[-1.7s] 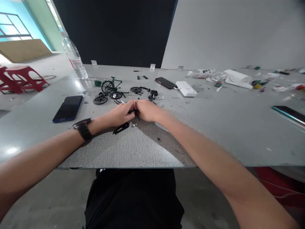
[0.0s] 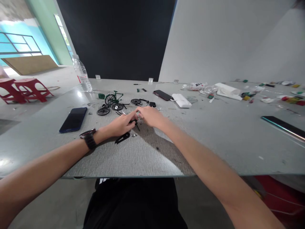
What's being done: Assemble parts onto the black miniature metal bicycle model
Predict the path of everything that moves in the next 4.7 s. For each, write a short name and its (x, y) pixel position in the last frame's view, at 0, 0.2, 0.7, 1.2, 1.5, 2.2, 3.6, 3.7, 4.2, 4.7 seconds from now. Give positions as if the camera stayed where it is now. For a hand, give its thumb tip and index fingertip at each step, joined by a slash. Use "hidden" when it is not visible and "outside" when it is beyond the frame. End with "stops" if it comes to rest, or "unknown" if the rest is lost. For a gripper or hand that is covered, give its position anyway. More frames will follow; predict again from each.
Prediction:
small green bicycle frame part: (136, 122) (136, 123) (136, 122) (137, 119) (136, 117) (132, 112) (132, 108) (131, 108) stops
left hand: (134, 123)/(137, 121) (134, 123)/(136, 121) (135, 122)/(139, 118) (136, 118)/(139, 114) (134, 116)/(137, 112) (131, 113)/(133, 109) (126, 114)/(132, 108) (127, 113)/(133, 106) (129, 111)/(133, 108) (129, 112)/(131, 109)
right hand: (143, 116)/(138, 115) (148, 109)/(143, 109) (145, 112)/(147, 113) (148, 109)/(145, 108) (141, 105)/(140, 109) (134, 116)/(139, 121) (136, 108)/(137, 110) (135, 109)/(136, 110) (132, 109)/(136, 111) (145, 102)/(143, 105)

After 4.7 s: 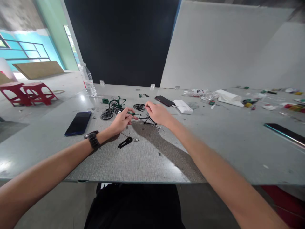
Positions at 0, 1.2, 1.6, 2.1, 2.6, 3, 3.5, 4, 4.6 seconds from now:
right hand: (147, 107)/(145, 110) (133, 131)/(129, 133) (163, 110)/(159, 112) (163, 115)/(160, 116) (155, 116)/(151, 115) (155, 117)/(152, 118) (157, 116)/(154, 117) (156, 116)/(153, 117) (142, 112)/(139, 115)

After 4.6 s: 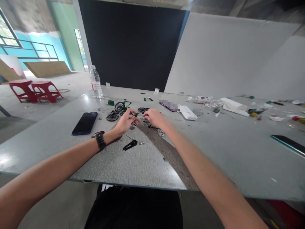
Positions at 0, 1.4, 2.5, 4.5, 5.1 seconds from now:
right hand: (146, 116)/(143, 118) (145, 119)/(142, 122) (147, 121)/(142, 122) (149, 122)/(144, 123) (142, 114)/(137, 115)

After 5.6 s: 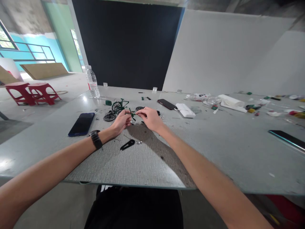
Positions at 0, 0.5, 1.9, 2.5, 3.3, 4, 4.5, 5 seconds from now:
left hand: (132, 116)/(130, 114) (132, 117)/(131, 116) (133, 116)/(133, 117) (132, 117)/(133, 117) (134, 120)/(134, 120) (135, 119)/(134, 119) (136, 119)/(138, 116) (137, 117)/(136, 115)
right hand: (139, 113)/(134, 115) (139, 114)/(133, 116) (138, 115)/(134, 118) (138, 116)/(134, 119) (140, 120)/(136, 122) (144, 115)/(140, 118) (145, 116)/(140, 117) (152, 113)/(147, 116)

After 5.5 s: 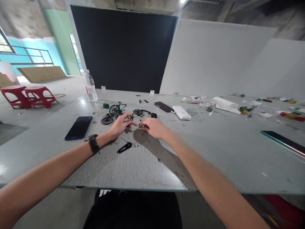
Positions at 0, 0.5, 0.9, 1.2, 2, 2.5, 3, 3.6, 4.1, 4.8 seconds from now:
small green bicycle frame part: (130, 118) (130, 118) (131, 118) (131, 118) (131, 118) (132, 119) (132, 119) (133, 120) (135, 123) (136, 124)
left hand: (133, 121)/(133, 118) (133, 121)/(133, 118) (133, 121)/(133, 118) (133, 121)/(133, 118) (134, 122)/(133, 118) (134, 122)/(134, 118) (134, 122)/(134, 119) (134, 123)/(135, 120) (134, 124)/(137, 122) (134, 125)/(138, 124)
right hand: (142, 127)/(139, 129) (142, 128)/(138, 132) (143, 129)/(137, 133) (142, 130)/(137, 134) (144, 130)/(140, 134) (142, 131)/(137, 135) (142, 131)/(138, 135) (142, 132)/(138, 135) (139, 134)/(137, 137) (134, 138)/(132, 140)

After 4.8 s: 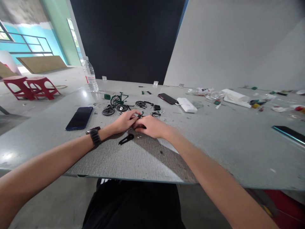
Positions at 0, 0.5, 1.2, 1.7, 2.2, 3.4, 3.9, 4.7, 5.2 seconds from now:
right hand: (137, 130)/(135, 132) (137, 129)/(135, 132) (138, 130)/(136, 133) (135, 132)/(136, 134) (134, 134)/(136, 133) (134, 135)/(136, 134) (134, 137)/(136, 133) stops

